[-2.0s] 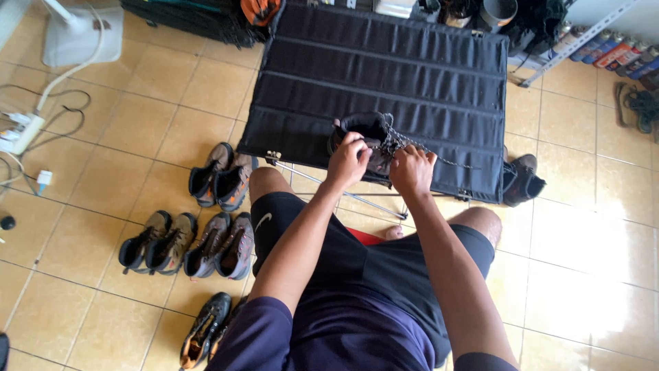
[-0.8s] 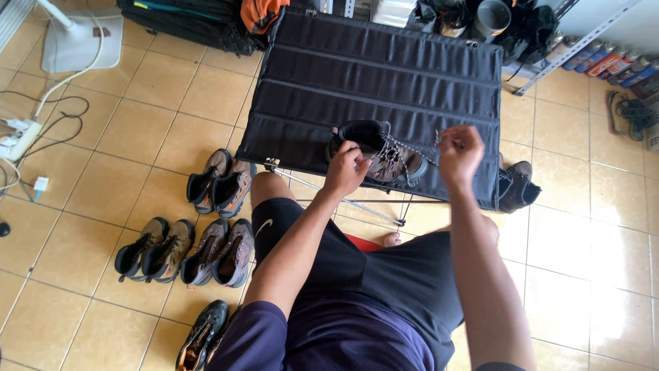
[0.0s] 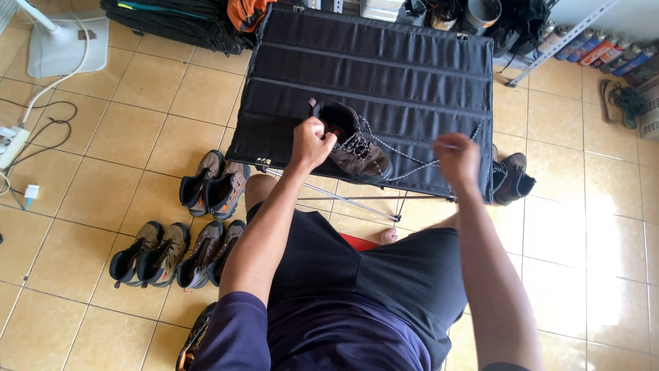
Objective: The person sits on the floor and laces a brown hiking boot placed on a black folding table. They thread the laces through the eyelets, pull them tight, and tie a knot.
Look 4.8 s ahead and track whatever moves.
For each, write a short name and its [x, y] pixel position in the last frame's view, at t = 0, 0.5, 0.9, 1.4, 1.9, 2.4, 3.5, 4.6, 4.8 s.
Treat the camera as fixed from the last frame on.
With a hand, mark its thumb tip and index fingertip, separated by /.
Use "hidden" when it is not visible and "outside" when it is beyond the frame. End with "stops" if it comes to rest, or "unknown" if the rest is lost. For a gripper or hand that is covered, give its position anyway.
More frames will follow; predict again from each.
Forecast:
brown hiking boot: [351, 142] [344, 143] [344, 150] [356, 135] [368, 148] [364, 148] [373, 148] stops
black and white speckled shoelace: [386, 157] [366, 127] [366, 127] [366, 127] [366, 127] [338, 144] [363, 157] [359, 150] [358, 146]
left hand: [329, 135]/[315, 145] [332, 125]/[330, 115] [340, 122]/[344, 110] [349, 136]/[341, 146] [347, 154]/[339, 135] [359, 171]/[358, 166] [332, 166]/[346, 166] [363, 168]/[363, 166] [358, 170]/[360, 165]
right hand: [437, 146]/[441, 138] [356, 169]/[364, 150] [358, 192]/[371, 153] [385, 135]/[391, 133] [399, 146]/[398, 132] [365, 172]/[363, 157] [363, 170]/[367, 177] [386, 167]/[386, 172] [384, 165]/[385, 169]

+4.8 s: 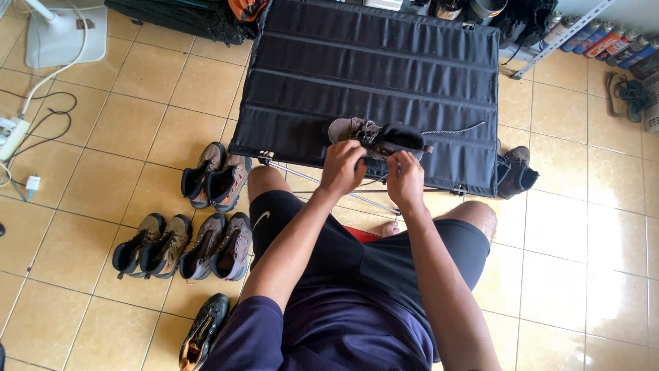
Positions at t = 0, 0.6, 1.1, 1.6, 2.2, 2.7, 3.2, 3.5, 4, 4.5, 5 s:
black and white speckled shoelace: [369, 136] [368, 135] [366, 136] [367, 135] [363, 137] [362, 136] [361, 137] [359, 136] [351, 138] [357, 136] [359, 138]
left hand: [363, 162]/[364, 157] [363, 156]/[364, 155] [378, 159]/[377, 156] [375, 152]/[374, 150] [365, 163]/[363, 149] [354, 155]/[353, 155] [362, 162]/[360, 149] [374, 158]/[369, 152] [339, 157]/[340, 158] [377, 155]/[371, 147] [356, 160]/[352, 162]

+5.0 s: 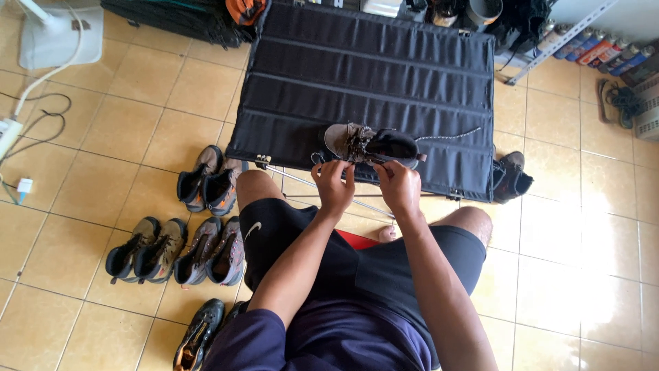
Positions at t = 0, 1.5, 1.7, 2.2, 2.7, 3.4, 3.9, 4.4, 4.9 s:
left hand: [354, 166]/[350, 167] [362, 171]/[359, 169] [375, 173]/[373, 170] [375, 168]/[380, 155] [376, 164]/[382, 144] [379, 151]/[377, 152] [382, 155]/[379, 154] [375, 158]/[373, 159] [360, 155]/[359, 158]
right hand: [376, 167]/[381, 171] [374, 163]/[377, 170] [376, 166]/[377, 170] [385, 159]/[384, 158] [387, 145]/[388, 140] [382, 147]/[386, 147] [399, 141]/[400, 142] [388, 143]/[386, 142] [378, 153]/[380, 152]

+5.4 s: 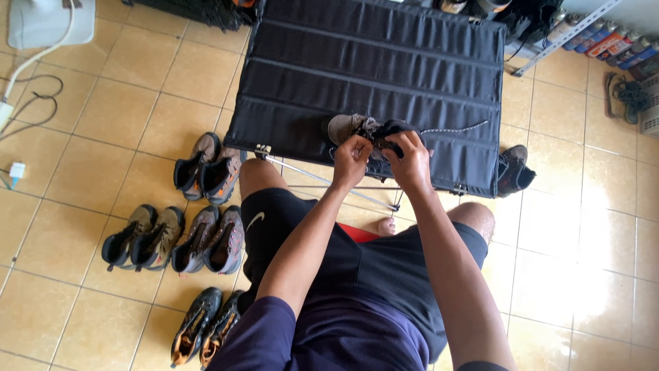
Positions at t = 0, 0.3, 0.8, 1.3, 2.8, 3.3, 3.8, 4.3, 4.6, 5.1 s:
left hand: [368, 147]/[371, 146] [367, 141]/[369, 139] [373, 149]/[372, 146] [384, 139]/[383, 136] [376, 164]/[375, 163] [380, 148]/[378, 148] [386, 143]/[382, 141] [389, 140]/[386, 142] [385, 143]/[384, 144] [384, 147]/[382, 151]
right hand: [383, 150]/[387, 140] [388, 148]/[391, 140] [393, 145]/[391, 143] [394, 140]/[394, 138] [387, 142]/[389, 139] [385, 141]/[387, 140] [394, 136]/[392, 136] [397, 131]/[396, 127] [400, 135]/[392, 125] [396, 137]/[391, 129]

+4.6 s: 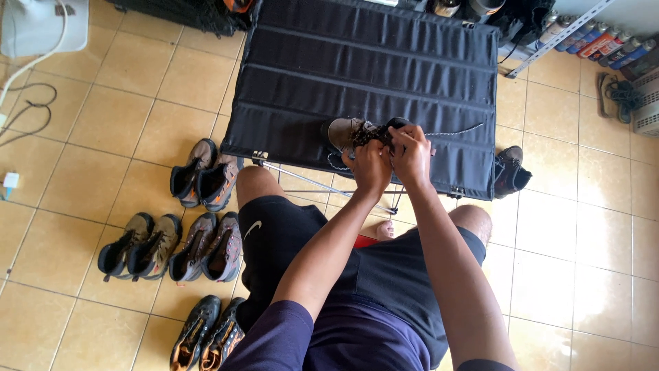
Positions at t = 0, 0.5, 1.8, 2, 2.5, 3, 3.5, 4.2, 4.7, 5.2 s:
brown hiking boot: [375, 137] [376, 141] [377, 138] [377, 138] [378, 142] [377, 141] [377, 133] [365, 143] [360, 138] [362, 143]
black and white speckled shoelace: [364, 134] [365, 135] [367, 134] [366, 133] [359, 132] [387, 125] [387, 125] [387, 125] [383, 142] [390, 148]
left hand: [383, 148]/[381, 149] [382, 152]/[380, 156] [380, 149]/[379, 147] [373, 151]/[375, 151] [328, 66]/[333, 75] [369, 148]/[360, 166] [366, 134]/[360, 138] [360, 112]/[367, 114] [346, 145]/[349, 135] [341, 140]/[350, 134]
right hand: [397, 140]/[389, 130] [394, 141]/[388, 134] [394, 143]/[390, 135] [394, 143]/[391, 134] [394, 151]/[401, 135] [402, 143]/[414, 121] [390, 147]/[402, 147] [374, 152]/[368, 126] [390, 145]/[395, 146] [587, 117]/[590, 140]

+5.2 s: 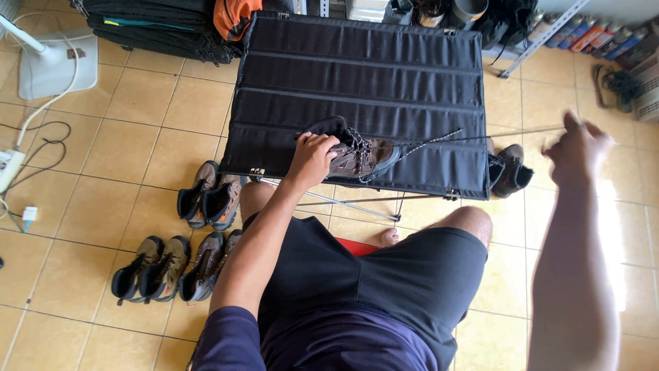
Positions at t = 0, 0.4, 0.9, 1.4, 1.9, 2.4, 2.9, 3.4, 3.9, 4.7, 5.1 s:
brown hiking boot: [350, 154] [345, 150] [338, 152] [338, 152] [335, 145] [335, 144] [339, 146] [338, 144] [338, 144] [339, 145] [342, 148]
black and white speckled shoelace: [376, 156] [355, 156] [355, 156] [351, 159] [348, 148] [350, 155] [343, 157] [356, 154] [348, 154] [345, 155] [361, 155]
left hand: [330, 152]/[339, 145] [324, 151]/[327, 138] [329, 180]/[331, 173] [314, 186]/[305, 171] [340, 165]/[333, 163] [338, 158]/[334, 160] [327, 166]/[322, 171] [344, 157]/[340, 159] stops
right hand: [565, 111]/[570, 133] [472, 175]/[465, 174] [366, 253]/[355, 249] [358, 178]/[353, 167] [347, 157]/[347, 153] [355, 152]/[355, 152] [348, 158]/[349, 150] [367, 148]/[368, 148] [346, 156]/[348, 156] [347, 157]/[349, 153] [390, 146]/[390, 146]

